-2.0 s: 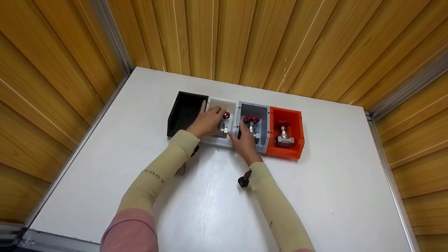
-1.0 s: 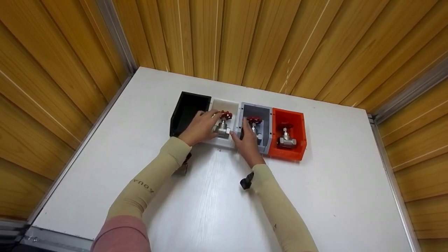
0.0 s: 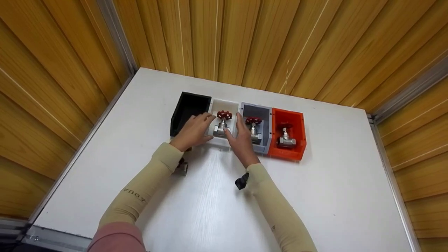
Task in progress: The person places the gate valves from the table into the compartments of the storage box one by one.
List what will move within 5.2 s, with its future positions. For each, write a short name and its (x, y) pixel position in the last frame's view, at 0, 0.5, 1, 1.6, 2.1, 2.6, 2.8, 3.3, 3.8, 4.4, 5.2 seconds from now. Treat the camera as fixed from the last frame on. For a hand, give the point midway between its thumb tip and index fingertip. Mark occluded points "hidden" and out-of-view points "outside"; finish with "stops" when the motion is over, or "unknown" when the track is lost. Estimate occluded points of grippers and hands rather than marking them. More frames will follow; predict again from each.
left hand: (218, 129) (212, 133) (209, 135) (202, 143) (199, 153) (195, 160) (193, 161) (191, 161) stops
right hand: (235, 122) (228, 124) (223, 125) (216, 127) (215, 127) (212, 128) (211, 128) (210, 127) (208, 127) stops

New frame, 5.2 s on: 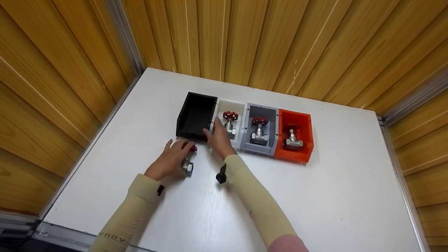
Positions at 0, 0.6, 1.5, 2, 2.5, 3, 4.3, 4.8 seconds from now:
metal gate valve with red handwheel: (187, 160) (187, 158) (188, 150) (189, 145) (190, 141) (191, 138) (194, 131) (195, 129)
left hand: (195, 161) (195, 159) (195, 148) (198, 145) (199, 141) (199, 138) (200, 132) (201, 127)

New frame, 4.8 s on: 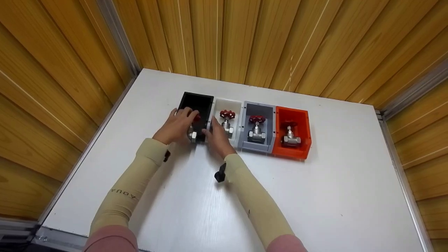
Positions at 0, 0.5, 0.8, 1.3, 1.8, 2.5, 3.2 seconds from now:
metal gate valve with red handwheel: (192, 130) (193, 127) (193, 124) (194, 121) (195, 120) stops

